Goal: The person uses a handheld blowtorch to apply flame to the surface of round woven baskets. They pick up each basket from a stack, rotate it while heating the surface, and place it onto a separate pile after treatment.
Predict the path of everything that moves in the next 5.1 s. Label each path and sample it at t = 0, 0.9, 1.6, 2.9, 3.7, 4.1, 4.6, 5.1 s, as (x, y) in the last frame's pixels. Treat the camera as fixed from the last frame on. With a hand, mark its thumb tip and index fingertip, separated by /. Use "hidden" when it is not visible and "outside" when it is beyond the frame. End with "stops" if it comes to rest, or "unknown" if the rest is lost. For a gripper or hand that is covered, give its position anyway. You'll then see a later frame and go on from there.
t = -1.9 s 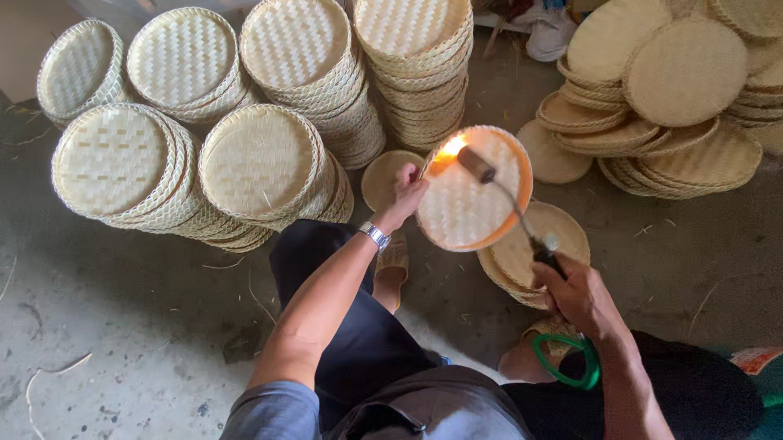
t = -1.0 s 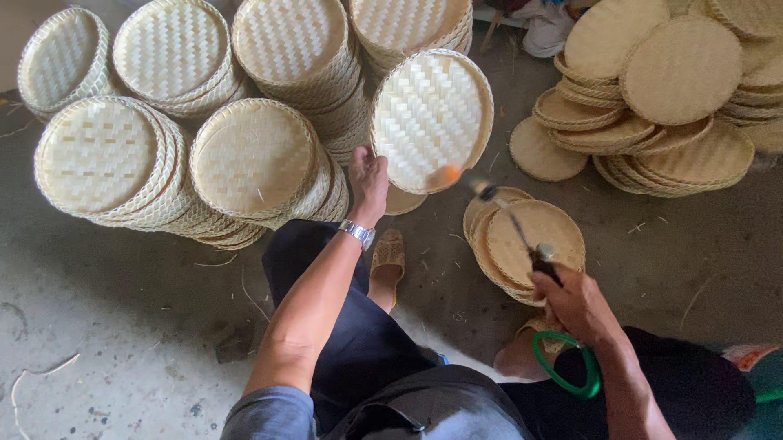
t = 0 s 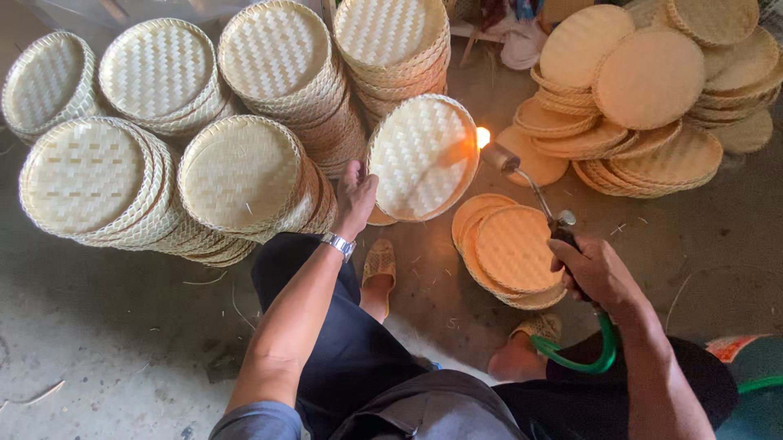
blowtorch with green hose: (555, 227) (544, 220) (514, 235) (540, 245) (517, 248) (508, 255) (513, 263) (541, 259)
round woven bamboo basket: (422, 158) (432, 186) (446, 204) (424, 195) (435, 172) (414, 154) (386, 136) (399, 131)
left hand: (373, 177)/(371, 174) (386, 185)/(383, 183) (401, 191)/(403, 178) (404, 181)/(403, 193) (400, 180)/(402, 178) (378, 165)/(383, 162) (337, 157)/(346, 146) (335, 151)/(345, 140)
right hand: (552, 245)/(556, 271) (540, 235)/(544, 261) (521, 255)/(526, 276) (536, 263)/(542, 288) (520, 266)/(524, 289) (511, 276)/(517, 300) (519, 279)/(524, 302) (543, 273)/(546, 300)

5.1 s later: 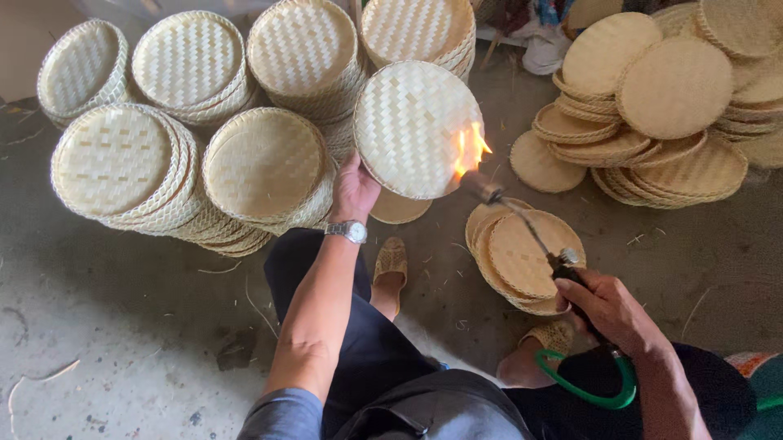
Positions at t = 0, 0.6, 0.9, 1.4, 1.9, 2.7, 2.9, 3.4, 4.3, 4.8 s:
blowtorch with green hose: (559, 264) (578, 261) (585, 256) (587, 254) (580, 247) (548, 257) (543, 272) (603, 242) (639, 236) (631, 238)
round woven bamboo basket: (418, 130) (424, 133) (425, 149) (426, 173) (430, 192) (444, 181) (434, 169) (407, 192) (387, 192) (388, 193)
left hand: (354, 147)/(364, 137) (349, 128)/(358, 117) (353, 130)/(359, 127) (370, 144)/(374, 141) (397, 165)/(403, 164) (416, 168)/(420, 164) (401, 157)/(405, 152) (412, 201)/(414, 197) (405, 232)/(384, 234) (393, 231)/(388, 237)
right hand: (561, 278)/(562, 306) (585, 275)/(582, 302) (593, 271)/(588, 299) (593, 266)/(589, 296) (585, 262)/(580, 289) (552, 271)/(560, 300) (550, 286)/(556, 313) (601, 257)/(599, 282) (635, 247)/(629, 250) unknown

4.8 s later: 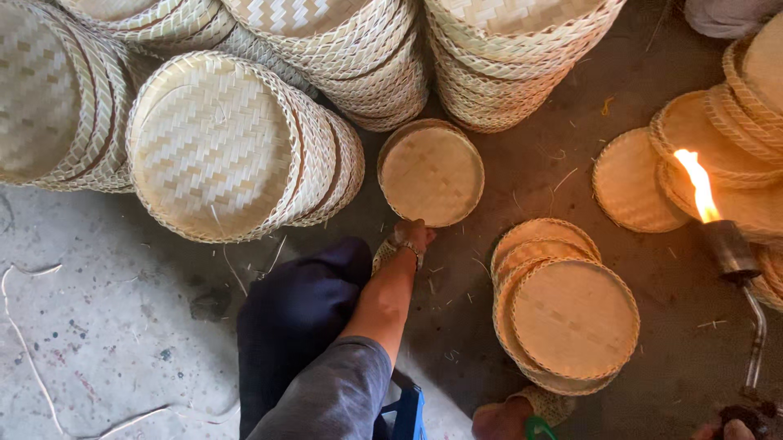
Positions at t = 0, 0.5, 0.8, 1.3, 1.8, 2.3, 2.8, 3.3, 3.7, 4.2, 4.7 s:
blowtorch with green hose: (742, 389) (728, 384) (733, 387) (754, 426) (745, 417) (739, 407) outside outside outside outside outside
round woven bamboo basket: (575, 319) (575, 319) (575, 319) (577, 316) (583, 322) (585, 322) (564, 253) (501, 137) (489, 140) (503, 167) (505, 197)
left hand: (425, 218)/(416, 224) (416, 198)/(393, 205) (501, 267)/(491, 260) (523, 294)/(509, 270) (544, 308)/(527, 297) (535, 314)/(534, 305) (486, 254)/(493, 240) (426, 195)/(419, 189) (418, 199)/(414, 188) (422, 209)/(423, 196) (421, 213)/(418, 193)

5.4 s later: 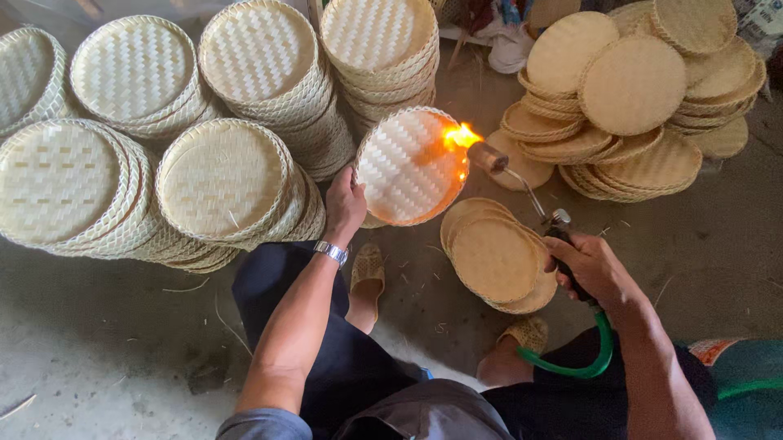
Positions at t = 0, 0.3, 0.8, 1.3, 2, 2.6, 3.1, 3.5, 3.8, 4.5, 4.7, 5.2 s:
blowtorch with green hose: (552, 225) (548, 225) (541, 235) (505, 211) (484, 238) (510, 211) (536, 251) (510, 220) (565, 221) (594, 239) (579, 246) (586, 251)
round woven bamboo basket: (411, 166) (413, 173) (417, 178) (421, 182) (425, 174) (413, 165) (412, 173) (436, 175) (462, 191) (504, 243) (492, 266) (452, 237)
left hand: (362, 187)/(354, 171) (361, 187)/(355, 169) (364, 186)/(359, 170) (370, 190)/(367, 177) (376, 190)/(369, 182) (368, 194)/(365, 189) (370, 202)/(367, 197) (392, 220)/(392, 207) (426, 245)/(428, 234) (452, 237)/(441, 186) (450, 209)/(448, 203) (412, 223)/(408, 223)
right hand: (548, 240)/(550, 270) (544, 239)/(546, 268) (539, 246)/(543, 275) (510, 229)/(515, 253) (487, 252)/(492, 276) (503, 225)/(504, 245) (528, 262)/(526, 286) (501, 238)/(498, 250) (540, 228)/(540, 240) (567, 262)/(575, 263) (561, 275)/(568, 275) (577, 259)/(565, 280)

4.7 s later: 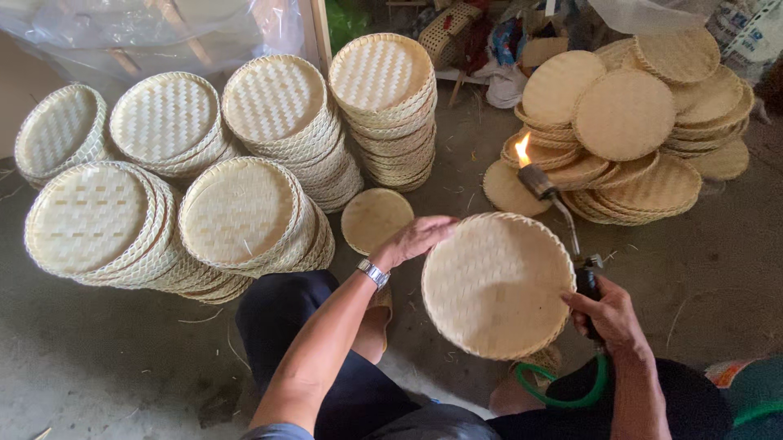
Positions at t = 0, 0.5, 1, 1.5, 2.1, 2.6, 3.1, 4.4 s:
blowtorch with green hose: (582, 265) (589, 270) (517, 267) (508, 281) (526, 258) (527, 251) (528, 262) (566, 268)
round woven bamboo basket: (498, 286) (458, 258) (437, 213) (400, 163) (398, 174) (401, 188) (401, 197) (421, 245)
left hand: (455, 231)/(454, 225) (420, 245)/(416, 246) (398, 232)/(395, 228) (371, 205)/(364, 193) (367, 209)/(361, 192) (358, 210)/(356, 199) (356, 207)/(352, 194) (399, 254)/(409, 234)
right hand: (566, 295)/(574, 294) (581, 278)/(571, 299) (512, 284)/(516, 305) (511, 297)/(518, 321) (524, 275)/(534, 301) (529, 263)/(536, 289) (527, 273)/(533, 301) (566, 280)/(563, 306)

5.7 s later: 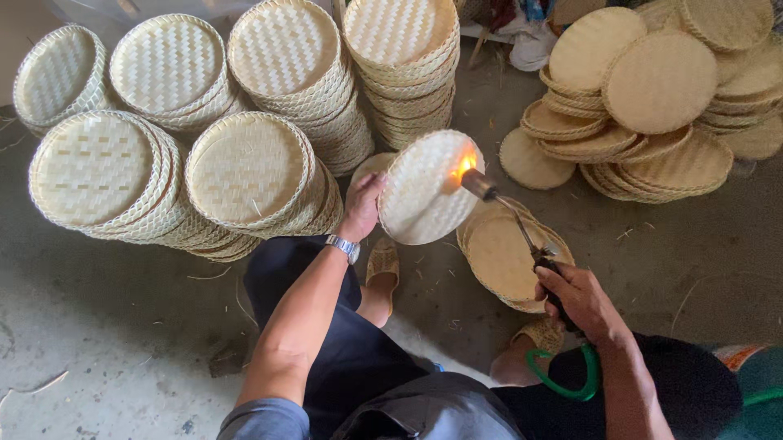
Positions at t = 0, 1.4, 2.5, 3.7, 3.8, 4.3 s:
blowtorch with green hose: (541, 257) (539, 256) (563, 230) (593, 235) (598, 234) (581, 232)
round woven bamboo basket: (431, 187) (406, 140) (426, 175) (405, 194) (400, 195) (388, 191)
left hand: (383, 176)/(389, 179) (347, 157)/(357, 147) (369, 161)/(373, 159) (416, 213)/(417, 209) (411, 217)/(415, 219) (441, 268)/(438, 243)
right hand: (543, 269)/(543, 295) (544, 269)/(542, 295) (570, 246)/(564, 274) (591, 249)/(589, 273) (598, 247)/(594, 272) (580, 239)/(578, 261)

